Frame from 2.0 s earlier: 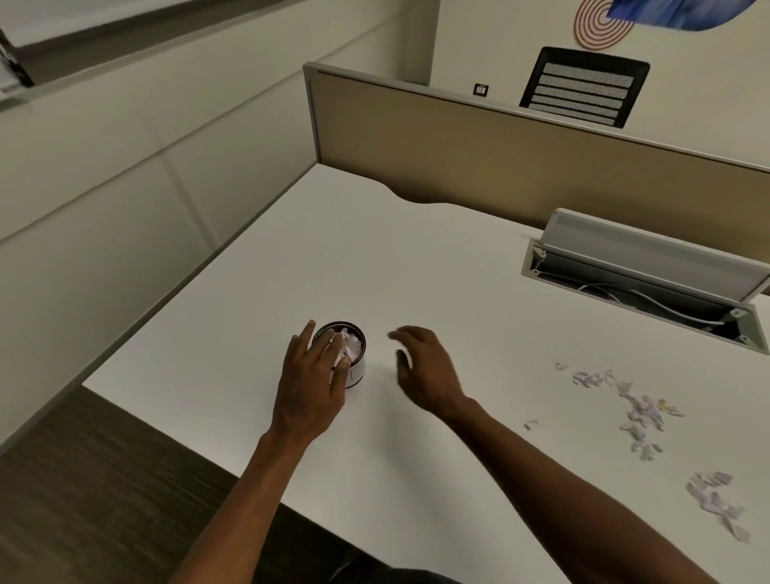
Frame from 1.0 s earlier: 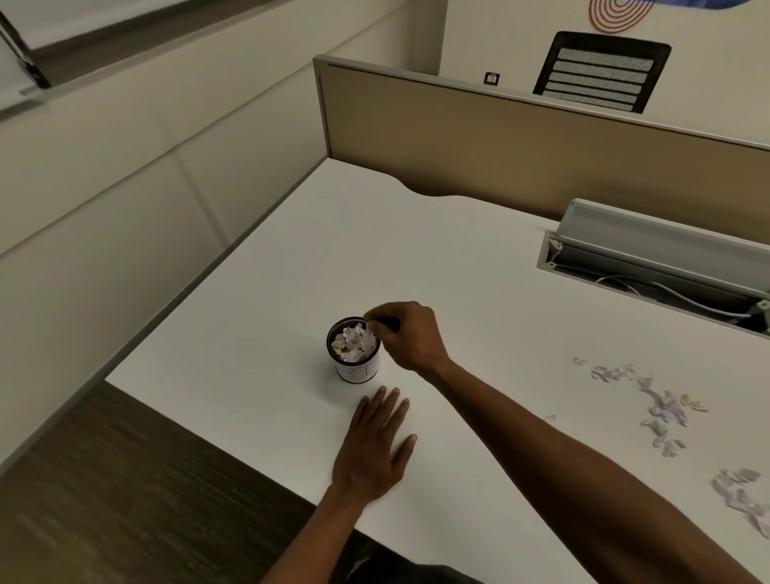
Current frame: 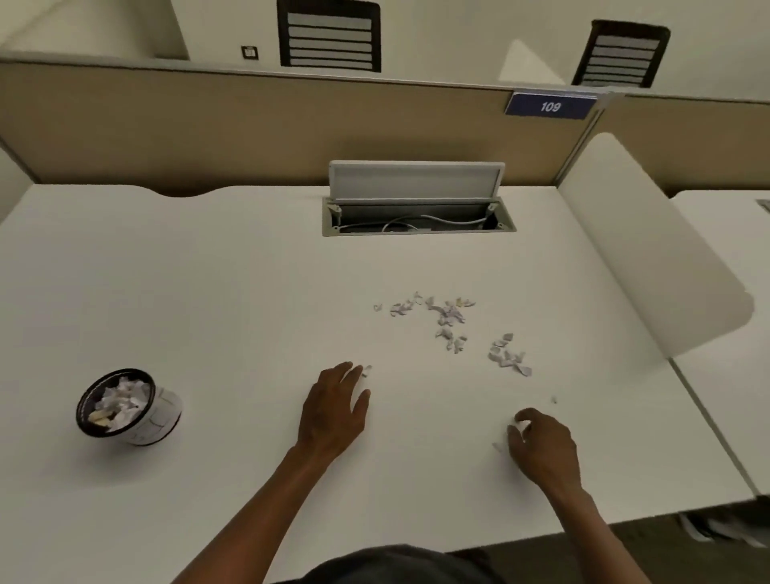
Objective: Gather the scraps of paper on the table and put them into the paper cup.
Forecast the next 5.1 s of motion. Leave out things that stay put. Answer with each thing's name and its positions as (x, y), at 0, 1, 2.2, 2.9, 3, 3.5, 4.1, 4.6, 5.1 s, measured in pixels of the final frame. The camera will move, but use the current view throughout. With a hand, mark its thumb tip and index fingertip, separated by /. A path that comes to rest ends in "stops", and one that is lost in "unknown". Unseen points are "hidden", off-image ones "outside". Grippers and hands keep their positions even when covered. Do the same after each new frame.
small bunch of white paper scraps: (509, 355) (509, 355) (475, 398) (476, 412) (477, 411) (471, 400) (471, 406) (471, 406) (437, 399)
left hand: (365, 392)/(358, 369) (412, 405)/(408, 373) (454, 414)/(449, 383) (463, 418)/(467, 387) (449, 403)/(456, 376) (452, 413)/(469, 368) (467, 423)/(463, 375) (469, 409)/(471, 407) (444, 402)/(440, 394)
right hand: (512, 426)/(517, 416) (516, 403)/(501, 382) (499, 419)/(480, 378) (499, 421)/(505, 393) (481, 439)/(507, 397) (476, 422)/(495, 378) (464, 431)/(485, 385) (468, 408)/(466, 402) (440, 408)/(439, 398)

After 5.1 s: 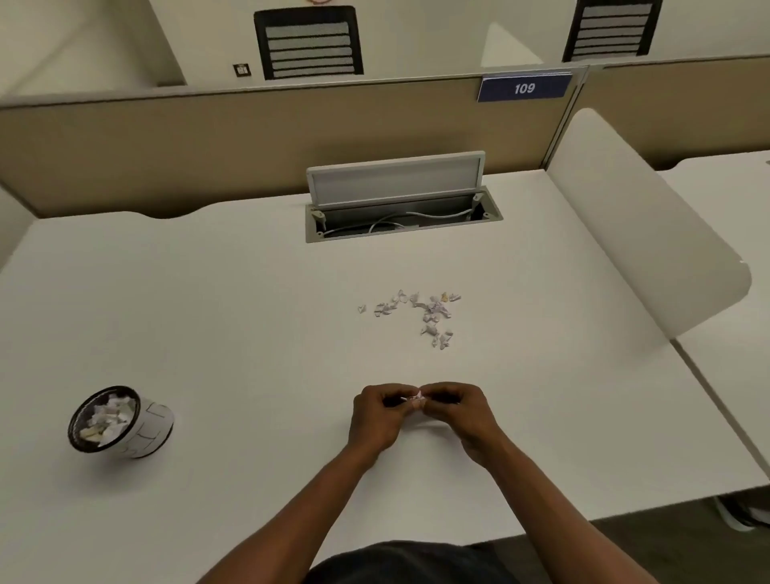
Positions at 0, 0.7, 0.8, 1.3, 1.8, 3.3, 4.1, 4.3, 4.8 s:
small bunch of white paper scraps: (417, 396) (188, 387) (145, 392) (91, 417) hidden hidden hidden hidden hidden
large bunch of white paper scraps: (431, 313) (431, 313) (431, 313) (431, 313) (431, 313) (429, 314) (408, 336) (414, 344) (405, 347)
left hand: (424, 399)/(420, 391) (186, 387)/(181, 379) (144, 389)/(141, 383) (96, 428)/(81, 409) (130, 466)/(104, 418) (352, 395)/(343, 362) (390, 323)/(381, 294) (398, 333)/(394, 307) (383, 349)/(382, 328)
right hand: (420, 405)/(418, 395) (190, 390)/(185, 381) (148, 392)/(144, 384) (109, 399)/(83, 405) (152, 450)/(102, 406) (459, 371)/(441, 330) (425, 354)/(404, 333) (434, 334)/(415, 311) (421, 340)/(405, 323)

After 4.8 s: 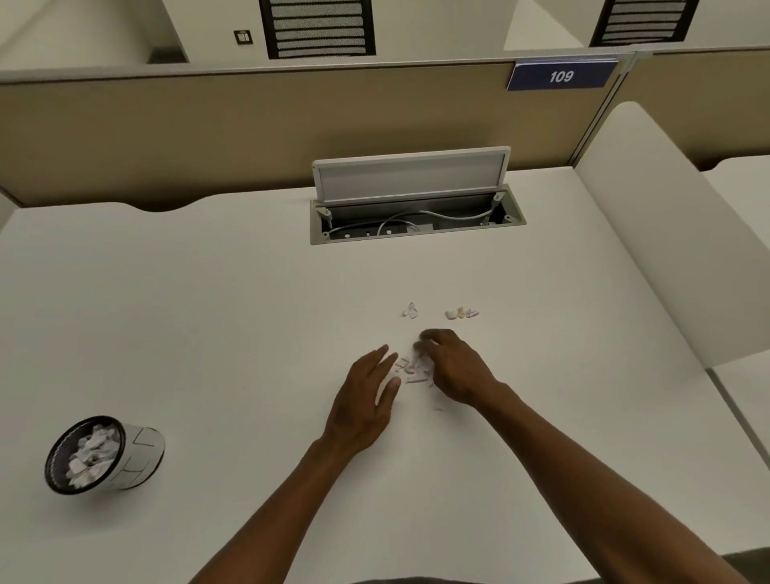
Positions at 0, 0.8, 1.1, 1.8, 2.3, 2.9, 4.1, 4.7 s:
large bunch of white paper scraps: (416, 367) (429, 384) (424, 382) (407, 387) (333, 370) (109, 400) (75, 464) hidden
left hand: (395, 377)/(393, 351) (413, 423)/(399, 349) (419, 410)/(416, 353) (403, 396)/(401, 381) (330, 382)/(325, 367) (105, 419)/(94, 406) (103, 483)/(83, 443) (259, 470)/(250, 437)
right hand: (436, 364)/(418, 343) (436, 439)/(448, 350) (424, 413)/(428, 350) (397, 393)/(402, 385) (328, 382)/(327, 371) (101, 419)/(108, 407) (121, 477)/(87, 440) (345, 417)/(337, 392)

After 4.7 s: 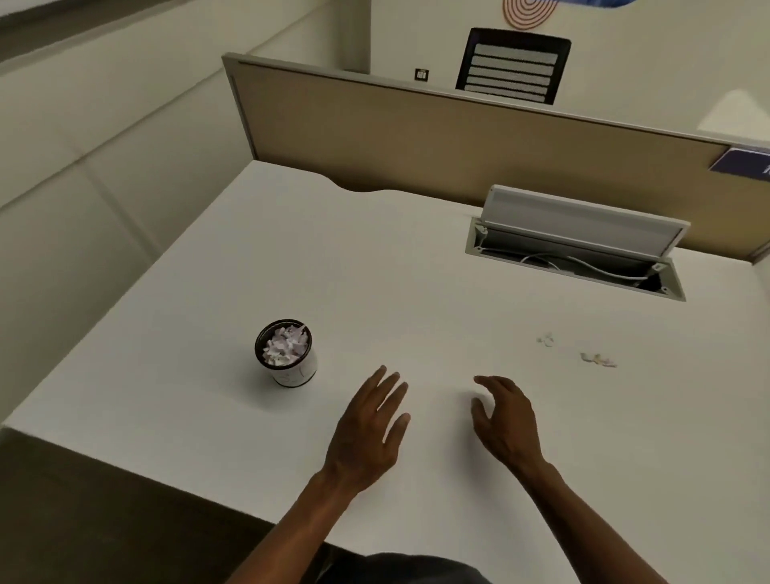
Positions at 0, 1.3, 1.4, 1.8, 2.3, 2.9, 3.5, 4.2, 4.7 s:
white and yellow paper scraps: (598, 359) (598, 359) (598, 359) (598, 359) (557, 386) (501, 423) (378, 371) (286, 339) (284, 340)
left hand: (405, 412)/(404, 382) (526, 333)/(533, 332) (533, 327)/(540, 325) (549, 349)/(554, 337) (523, 391)/(534, 391) (503, 421)/(510, 418) (379, 370)/(379, 361) (273, 345)/(273, 323) (285, 370)/(279, 348)
right hand: (478, 403)/(475, 380) (591, 386)/(588, 351) (579, 401)/(572, 362) (588, 404)/(592, 374) (539, 394)/(536, 387) (506, 422)/(504, 421) (386, 369)/(379, 368) (295, 333)/(286, 328) (320, 380)/(292, 338)

